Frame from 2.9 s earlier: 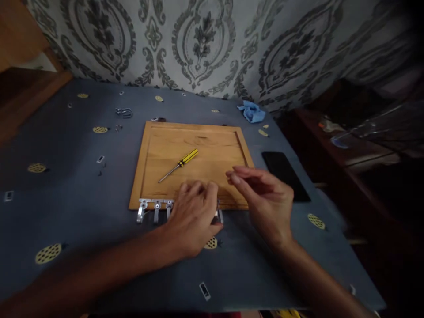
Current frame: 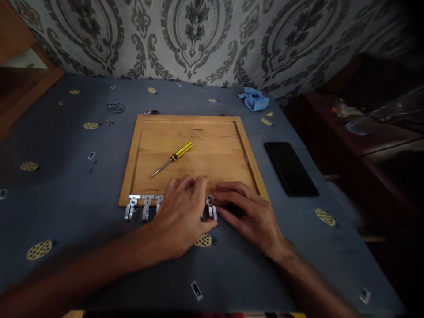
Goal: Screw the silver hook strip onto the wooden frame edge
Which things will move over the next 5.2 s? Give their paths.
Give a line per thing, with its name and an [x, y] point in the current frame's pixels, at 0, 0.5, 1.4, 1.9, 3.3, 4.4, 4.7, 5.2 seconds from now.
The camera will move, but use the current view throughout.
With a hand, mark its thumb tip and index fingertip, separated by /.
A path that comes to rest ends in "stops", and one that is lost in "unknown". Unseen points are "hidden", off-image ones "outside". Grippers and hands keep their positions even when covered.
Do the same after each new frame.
small metal screw: [213, 201] [213, 201] [209, 198] [210, 195] [210, 199] [214, 199] [214, 200] [223, 193]
right hand: [217, 205]/[210, 198] [218, 203]/[211, 203] [209, 196]/[212, 202] [211, 193]/[212, 198] [216, 203]/[206, 198] [216, 201]/[217, 202] [216, 201]/[216, 202] [224, 193]/[226, 196]

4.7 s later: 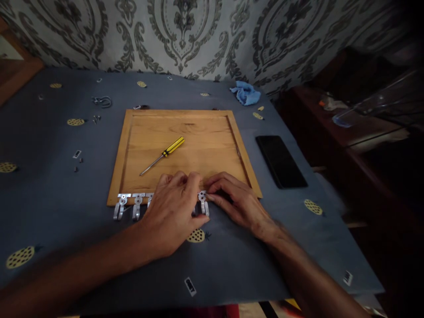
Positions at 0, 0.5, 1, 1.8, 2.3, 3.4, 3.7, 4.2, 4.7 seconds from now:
small metal screw: [206, 194] [215, 188] [211, 195] [201, 195] stops
left hand: [203, 212]/[201, 190] [202, 213]/[201, 189] [202, 213]/[201, 187] [203, 213]/[200, 190] [203, 212]/[200, 191] [203, 212]/[201, 187] [202, 212]/[201, 183] [203, 211]/[200, 185] [202, 212]/[201, 181]
right hand: [207, 195]/[208, 197] [215, 188]/[217, 191] [209, 195]/[210, 194] [201, 197]/[202, 196] [199, 195]/[205, 186] [207, 192]/[204, 192] [210, 200]/[198, 192] [208, 200]/[199, 193] [207, 204]/[200, 193]

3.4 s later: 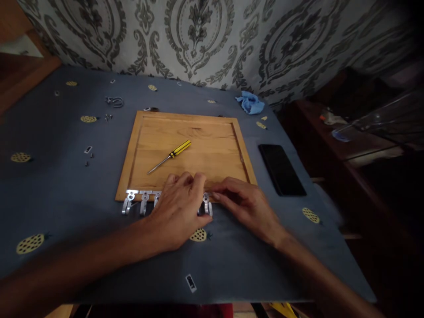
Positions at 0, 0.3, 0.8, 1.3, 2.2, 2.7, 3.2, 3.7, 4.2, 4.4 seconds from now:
left hand: [206, 213]/[206, 188] [206, 212]/[207, 185] [206, 212]/[205, 186] [206, 212]/[206, 183] [205, 215]/[207, 179] [205, 212]/[207, 180] [207, 217]/[210, 184] [207, 215]/[208, 183] [207, 214]/[208, 185] [207, 214]/[208, 188]
right hand: [213, 193]/[209, 194] [214, 201]/[203, 193] [213, 202]/[204, 194] [212, 205]/[205, 195] [211, 203]/[205, 198] stops

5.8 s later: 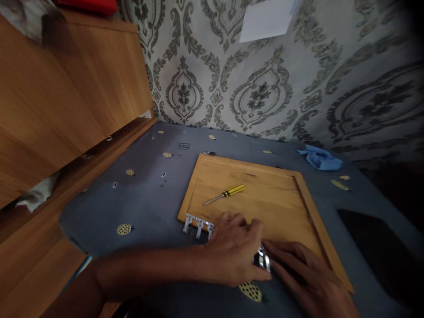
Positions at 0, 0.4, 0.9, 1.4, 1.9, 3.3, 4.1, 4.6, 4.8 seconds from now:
left hand: [275, 279]/[260, 234] [267, 272]/[264, 237] [263, 269]/[262, 237] [263, 268]/[264, 237] [262, 269]/[265, 238] [263, 271]/[266, 240] [262, 268]/[263, 243] [261, 270]/[266, 239] [261, 271]/[266, 241]
right hand: [272, 261]/[261, 247] [277, 255]/[267, 246] [278, 258]/[265, 248] [278, 260]/[266, 247] [277, 259]/[266, 246] [271, 250]/[261, 242] [278, 249]/[272, 246] [293, 265]/[272, 255] [286, 268]/[266, 250]

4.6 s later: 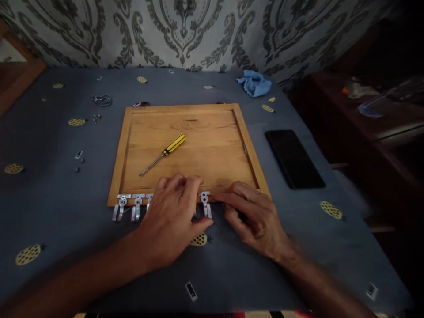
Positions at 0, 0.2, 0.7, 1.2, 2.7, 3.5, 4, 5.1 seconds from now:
right hand: [227, 202]/[209, 201] [222, 207]/[205, 198] [223, 205]/[207, 199] [223, 205]/[208, 198] [215, 196]/[208, 175] [213, 198]/[203, 178] [213, 199]/[202, 181] [213, 200]/[201, 197]

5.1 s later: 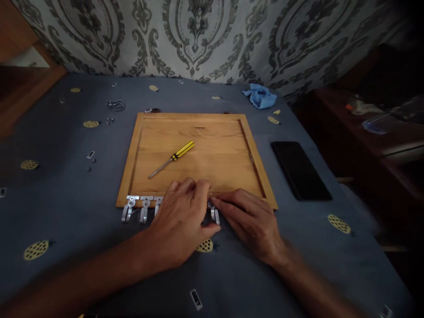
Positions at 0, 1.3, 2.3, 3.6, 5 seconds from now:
right hand: [221, 206]/[208, 202] [216, 200]/[213, 199] [216, 202]/[210, 199] [221, 203]/[210, 199] [230, 198]/[223, 193]

